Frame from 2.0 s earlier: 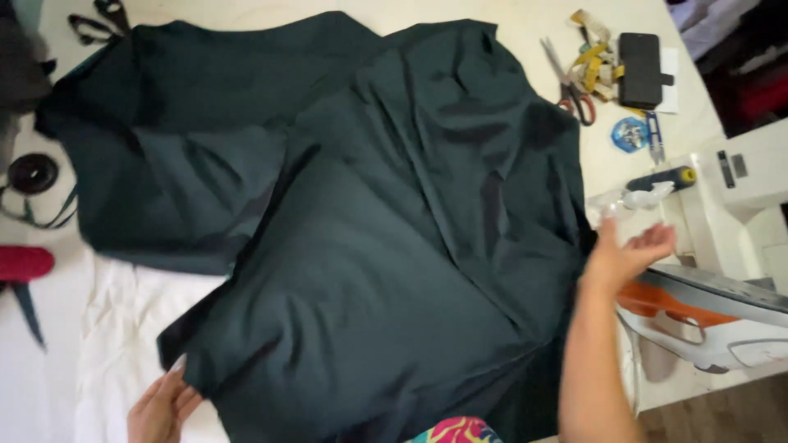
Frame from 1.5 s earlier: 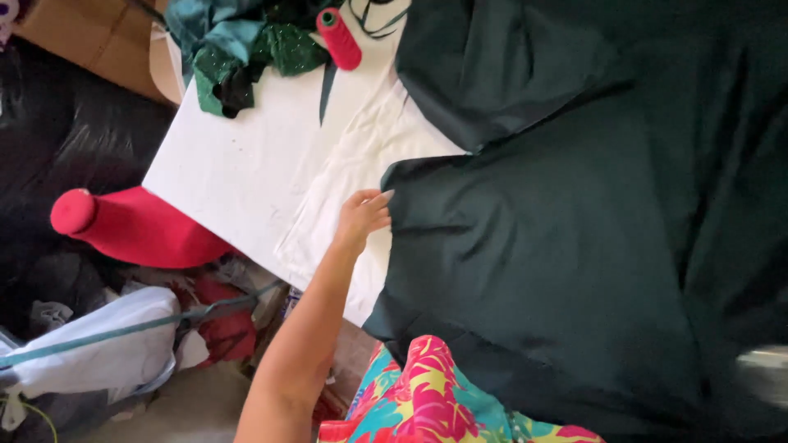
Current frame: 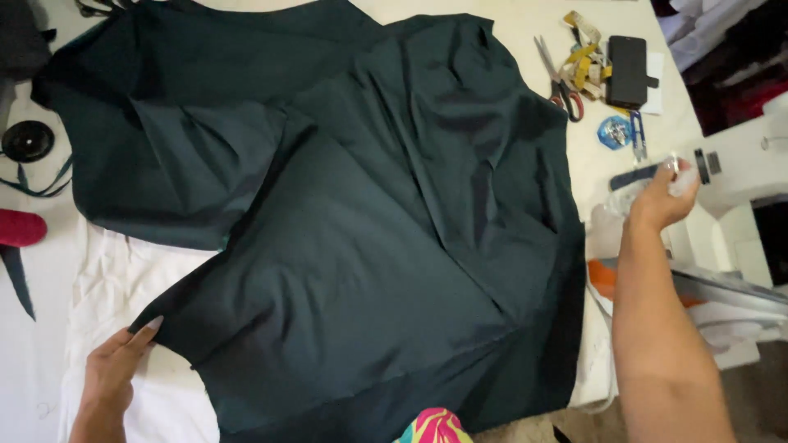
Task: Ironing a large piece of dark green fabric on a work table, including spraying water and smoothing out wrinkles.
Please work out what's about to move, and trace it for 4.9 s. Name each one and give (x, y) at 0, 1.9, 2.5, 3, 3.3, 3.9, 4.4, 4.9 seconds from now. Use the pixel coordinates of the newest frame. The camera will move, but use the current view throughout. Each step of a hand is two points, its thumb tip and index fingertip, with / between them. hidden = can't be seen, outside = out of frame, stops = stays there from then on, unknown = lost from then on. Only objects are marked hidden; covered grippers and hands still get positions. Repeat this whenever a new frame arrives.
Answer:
large dark green fabric: (351, 215) (318, 230) (296, 221) (286, 226) (286, 225) (278, 227) (264, 235) (249, 239)
orange and white steam iron: (702, 302) hidden (374, 315) (285, 331) (304, 325) (267, 320) (238, 326) (263, 315)
left hand: (159, 320)/(151, 338) (206, 268)/(184, 272) (205, 272)/(192, 277) (191, 277)/(186, 276) (190, 274)/(180, 277) (170, 276)/(152, 271) (222, 440)/(212, 438) (146, 341)/(118, 329)

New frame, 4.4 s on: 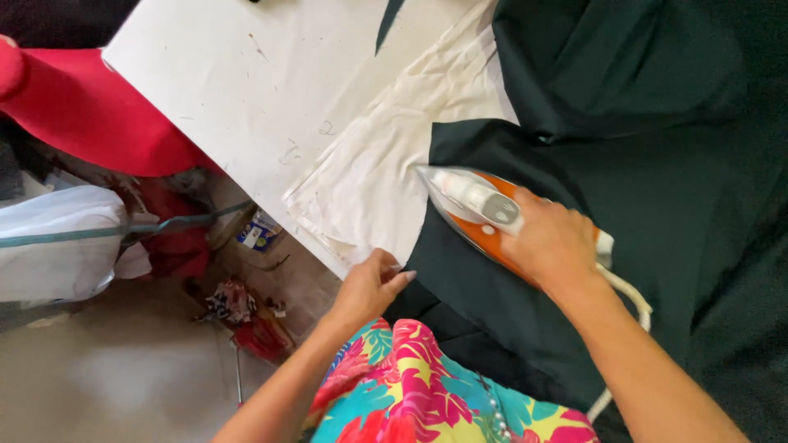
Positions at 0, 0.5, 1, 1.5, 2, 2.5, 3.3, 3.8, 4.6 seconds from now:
large dark green fabric: (634, 185) (629, 179) (628, 182) (644, 200) (645, 217) (662, 230) (648, 228) (640, 224) (629, 208)
orange and white steam iron: (511, 221) (532, 233) (503, 217) (500, 213) (489, 221) (493, 228) (612, 329) (578, 350) (528, 248)
left hand: (411, 279)/(396, 265) (428, 153)/(420, 123) (439, 133)/(426, 130) (410, 283)/(401, 276) (408, 283)/(401, 289) (412, 283)/(405, 291) (408, 280)/(397, 298) (428, 247)/(421, 252) (435, 152)/(431, 148)
right hand: (508, 232)/(519, 216) (521, 243)/(542, 225) (491, 226)/(511, 208) (488, 218)/(507, 196) (476, 227)/(488, 206) (482, 227)/(494, 209) (615, 336)/(632, 322) (571, 377)/(580, 358) (523, 267)/(526, 244)

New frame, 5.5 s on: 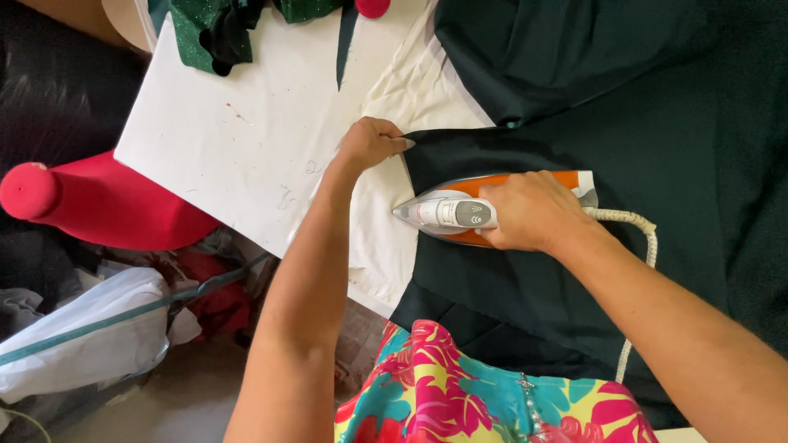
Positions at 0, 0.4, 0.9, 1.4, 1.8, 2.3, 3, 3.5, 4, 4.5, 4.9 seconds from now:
orange and white steam iron: (495, 209) (493, 209) (493, 209) (493, 210) (493, 210) (493, 209) (492, 210) (494, 216) (506, 280) (498, 244) (462, 202)
right hand: (481, 231)/(494, 213) (479, 230)/(494, 214) (478, 231)/(494, 215) (478, 230)/(495, 215) (478, 229)/(493, 215) (479, 229)/(494, 214) (477, 229)/(492, 216) (479, 235)/(491, 222) (486, 302)/(500, 286) (488, 267)/(496, 247) (454, 226)/(461, 202)

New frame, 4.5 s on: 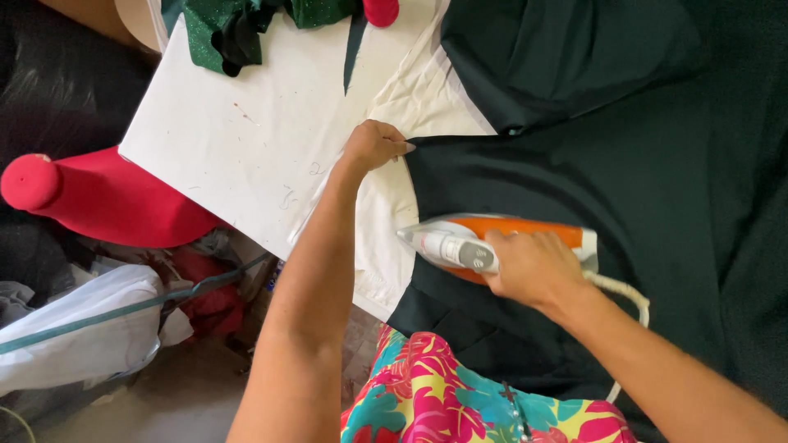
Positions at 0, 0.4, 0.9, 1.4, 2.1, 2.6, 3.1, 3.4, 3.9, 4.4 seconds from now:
large dark green fabric: (616, 178) (617, 172) (618, 175) (618, 175) (612, 172) (611, 174) (615, 174) (611, 182) (628, 194) (634, 188)
orange and white steam iron: (499, 250) (464, 208) (464, 206) (467, 213) (552, 268) (479, 201) (467, 186) (517, 232) (558, 288) (497, 273)
right hand: (489, 272)/(497, 253) (456, 231)/(463, 208) (454, 229)/(462, 207) (457, 241)/(462, 220) (541, 290)/(560, 272) (465, 212)/(479, 197) (454, 206)/(464, 186) (494, 260)/(502, 233) (542, 310)/(557, 292) (479, 299)/(493, 278)

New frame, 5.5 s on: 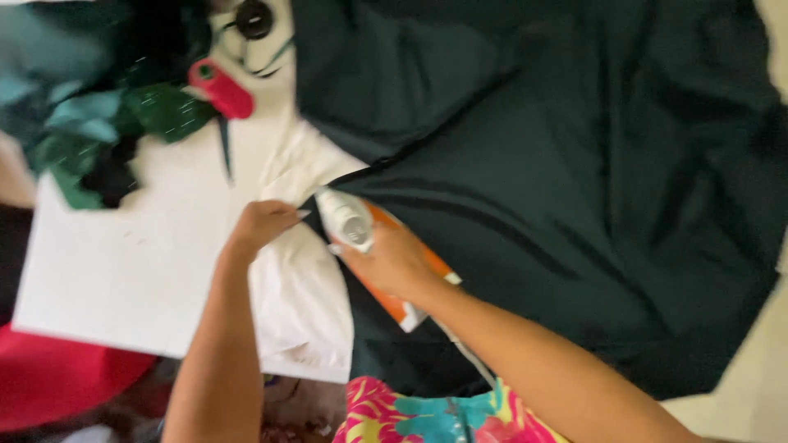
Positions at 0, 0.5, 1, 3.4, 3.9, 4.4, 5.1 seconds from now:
large dark green fabric: (529, 172) (544, 180) (583, 177) (515, 209) (483, 224) (467, 201) (510, 176)
orange and white steam iron: (382, 256) (364, 255) (426, 312) hidden hidden (775, 340) hidden
left hand: (299, 214)/(295, 211) (278, 196)/(288, 207) (269, 172)/(291, 206) (337, 399)/(335, 420) outside (45, 296)/(43, 304) (372, 214)/(333, 185)
right hand: (346, 251)/(363, 228) (328, 243)/(356, 247) (417, 322)/(440, 324) unknown

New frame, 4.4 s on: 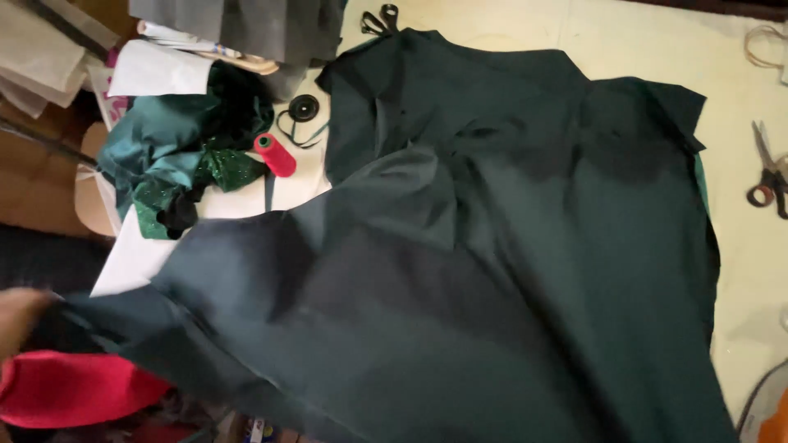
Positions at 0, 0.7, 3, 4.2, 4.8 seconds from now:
large dark green fabric: (468, 258) (497, 234) hidden (476, 210) (512, 235)
left hand: (107, 304)/(101, 313) (378, 256)/(349, 231) (432, 198)/(426, 152) (418, 377)/(421, 370) (397, 294)/(384, 285)

